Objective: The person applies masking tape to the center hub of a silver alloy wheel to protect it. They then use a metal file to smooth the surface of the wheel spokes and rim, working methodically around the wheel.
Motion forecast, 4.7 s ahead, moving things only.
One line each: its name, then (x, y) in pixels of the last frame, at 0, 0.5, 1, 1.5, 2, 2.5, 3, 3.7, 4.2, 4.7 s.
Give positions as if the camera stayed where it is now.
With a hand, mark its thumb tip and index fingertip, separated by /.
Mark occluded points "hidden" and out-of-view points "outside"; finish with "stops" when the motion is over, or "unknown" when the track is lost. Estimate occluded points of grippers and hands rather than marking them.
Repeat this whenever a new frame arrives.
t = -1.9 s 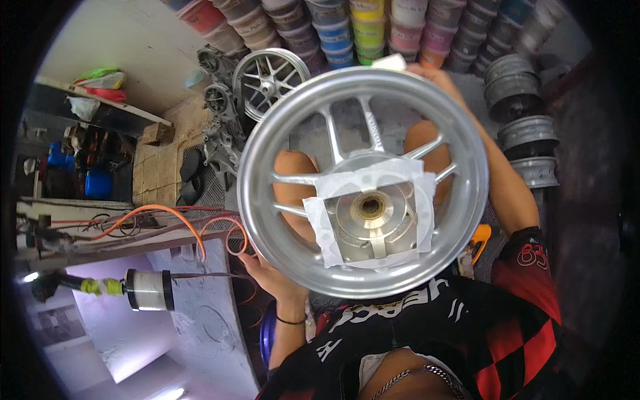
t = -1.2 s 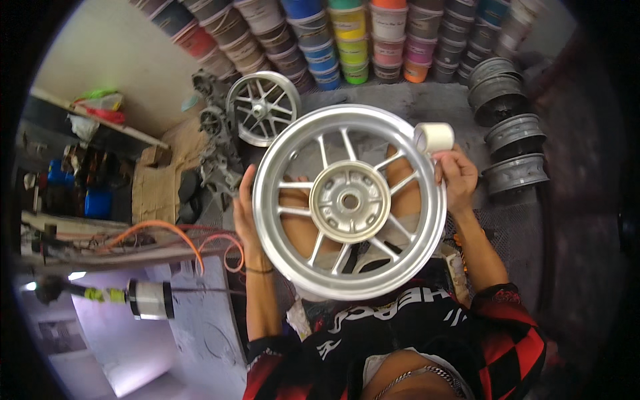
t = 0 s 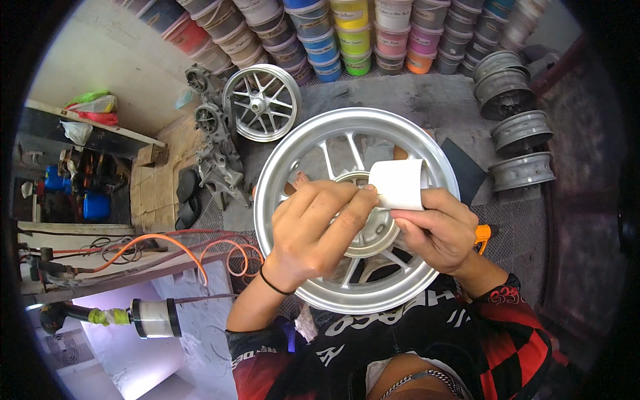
roll of white masking tape: (397, 184) (396, 176) (390, 172) (385, 177) (385, 200) (394, 187) (393, 178) (371, 220) (376, 218) (413, 196)
left hand: (358, 214)/(366, 191) (368, 201)/(369, 179) (370, 199)/(361, 181) (358, 196)/(368, 180) (334, 202)/(330, 194) (321, 206)/(318, 200) (302, 220)/(271, 173) (356, 227)/(347, 224) (361, 217)/(350, 225) (316, 197)/(314, 183)
right hand: (397, 224)/(396, 209) (399, 214)/(398, 203) (391, 208)/(395, 196) (390, 214)/(394, 197) (379, 218)/(386, 198) (380, 212)/(397, 190) (383, 220)/(395, 196) (378, 247)/(381, 234) (384, 245)/(393, 236) (416, 224)/(427, 211)

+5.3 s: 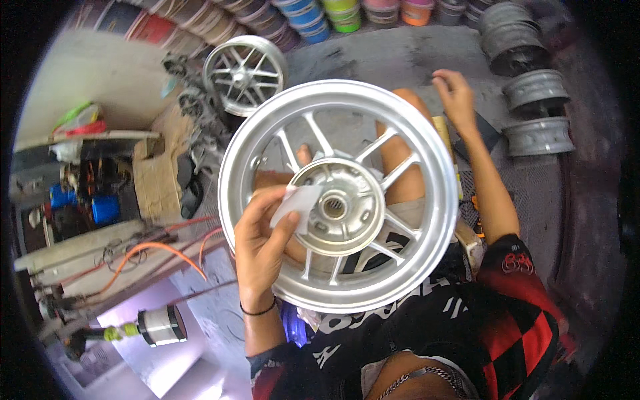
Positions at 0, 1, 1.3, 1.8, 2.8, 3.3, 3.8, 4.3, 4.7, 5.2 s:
piece of white masking tape: (295, 207) (325, 207) (330, 206) (331, 206) (333, 206) stops
left hand: (296, 217)/(288, 190) (317, 219)/(274, 168) (322, 218)/(283, 165) (324, 218)/(291, 164) (258, 231)/(209, 209) (258, 233)/(209, 223) (245, 238)/(200, 229) (243, 239)/(200, 232) (238, 241)/(198, 236) (221, 237)/(193, 227)
right hand: (436, 84)/(438, 76) (352, 203)/(357, 187) (357, 203)/(362, 183) (358, 205)/(363, 190) (367, 263)/(345, 214) (358, 268)/(335, 218) (373, 269)/(355, 213) (355, 261)/(333, 205) (366, 273)/(341, 223) (443, 163)/(439, 124)

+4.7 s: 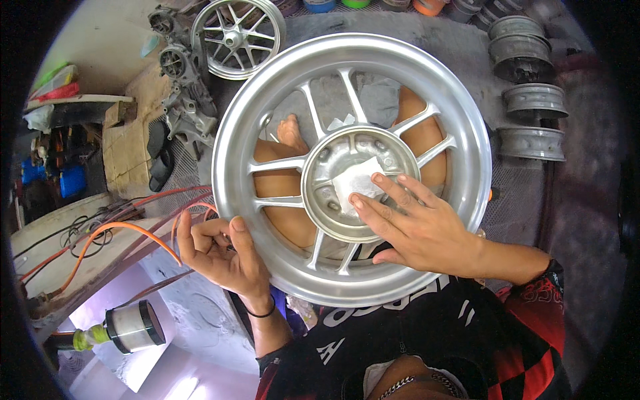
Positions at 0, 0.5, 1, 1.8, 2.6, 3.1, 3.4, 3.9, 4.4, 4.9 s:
silver alloy wheel with wide hub: (353, 172) (347, 177) (319, 186) (360, 172) stops
flat metal file: hidden hidden (437, 162) (534, 125) (434, 179) (436, 196) (428, 191) (414, 162) (424, 189) (425, 162)
left hand: (233, 220)/(179, 212) (207, 214)/(171, 200) (184, 217)/(178, 209) (238, 195)/(227, 174) (245, 196)/(233, 168) (243, 198)/(231, 171) stops
right hand: (380, 261)/(362, 203) (489, 152)/(486, 113) (440, 177)/(445, 174) (522, 167)/(517, 163) (478, 232)/(486, 215) (486, 227)/(497, 208) (489, 215)/(497, 193) (485, 194)/(493, 173) (487, 209)/(495, 187) (487, 205)/(494, 182)

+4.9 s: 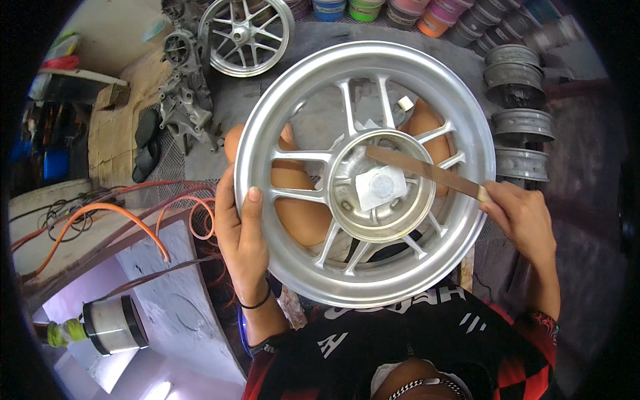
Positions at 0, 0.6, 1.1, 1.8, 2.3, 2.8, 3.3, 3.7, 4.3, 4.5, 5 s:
silver alloy wheel with wide hub: (367, 177) (366, 177) (364, 178) (366, 178) (367, 177) (370, 175) (367, 177) (367, 176) (372, 178) (374, 181) (374, 189)
flat metal file: (428, 172) (420, 192) (423, 164) (430, 186) (413, 180) (431, 204) (425, 182) (432, 198) (456, 23) (361, 15) (514, 184)
left hand: (251, 190)/(241, 165) (250, 189)/(240, 164) (254, 187)/(240, 160) (252, 187)/(239, 162) (250, 190)/(240, 163) (253, 189)/(239, 162) (251, 190)/(241, 164) (252, 190)/(240, 163) (307, 270)/(261, 247) (307, 269)/(269, 244) (298, 77)/(317, 26)
right hand: (483, 213)/(490, 193) (481, 195)/(489, 174) (489, 183)/(497, 161) (490, 197)/(500, 179) (473, 215)/(482, 200) (471, 244)/(478, 233) (474, 223)/(482, 216) (481, 231)/(489, 220) (476, 51)/(472, 64) (436, 46)/(431, 58) (515, 246)/(496, 246)

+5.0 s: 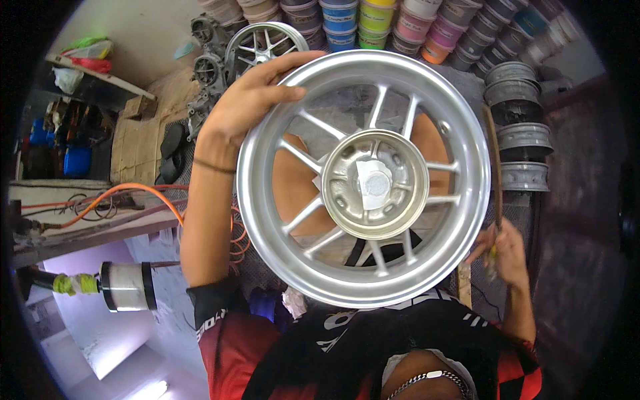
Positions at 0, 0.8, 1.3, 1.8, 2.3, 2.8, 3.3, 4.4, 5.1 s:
flat metal file: (496, 180) (405, 186) (429, 179) (415, 172) (419, 193) (428, 181) (416, 176) (403, 168) (414, 162)
left hand: (308, 96)/(322, 60) (291, 121)/(293, 93) (294, 120)/(296, 91) (291, 119)/(293, 91) stops
right hand: (501, 234)/(487, 241) (459, 208)/(472, 195) (468, 207)/(479, 195) (462, 205)/(476, 197) (464, 216)/(476, 212) (469, 211)/(480, 206) (464, 205)/(477, 195) (459, 177)/(476, 162) (462, 175)/(483, 166)

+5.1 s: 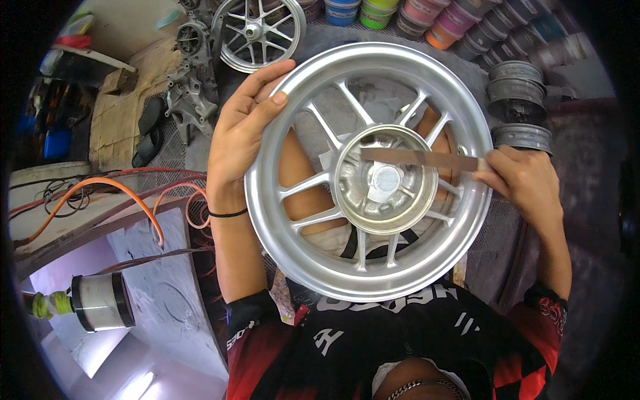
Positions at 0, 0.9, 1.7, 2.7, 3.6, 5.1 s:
flat metal file: (425, 159) (413, 171) (458, 133) (453, 187) (431, 191) (428, 170)
left hand: (284, 93)/(289, 65) (283, 95)/(280, 61) (282, 222)/(238, 184) (307, 85)/(322, 46) (296, 107)/(301, 63) (298, 107)/(302, 65)
right hand: (478, 182)/(500, 175) (471, 194)/(493, 185) (510, 160)/(518, 161) (475, 235)/(478, 241) (484, 212)/(505, 204) (475, 199)/(498, 196)

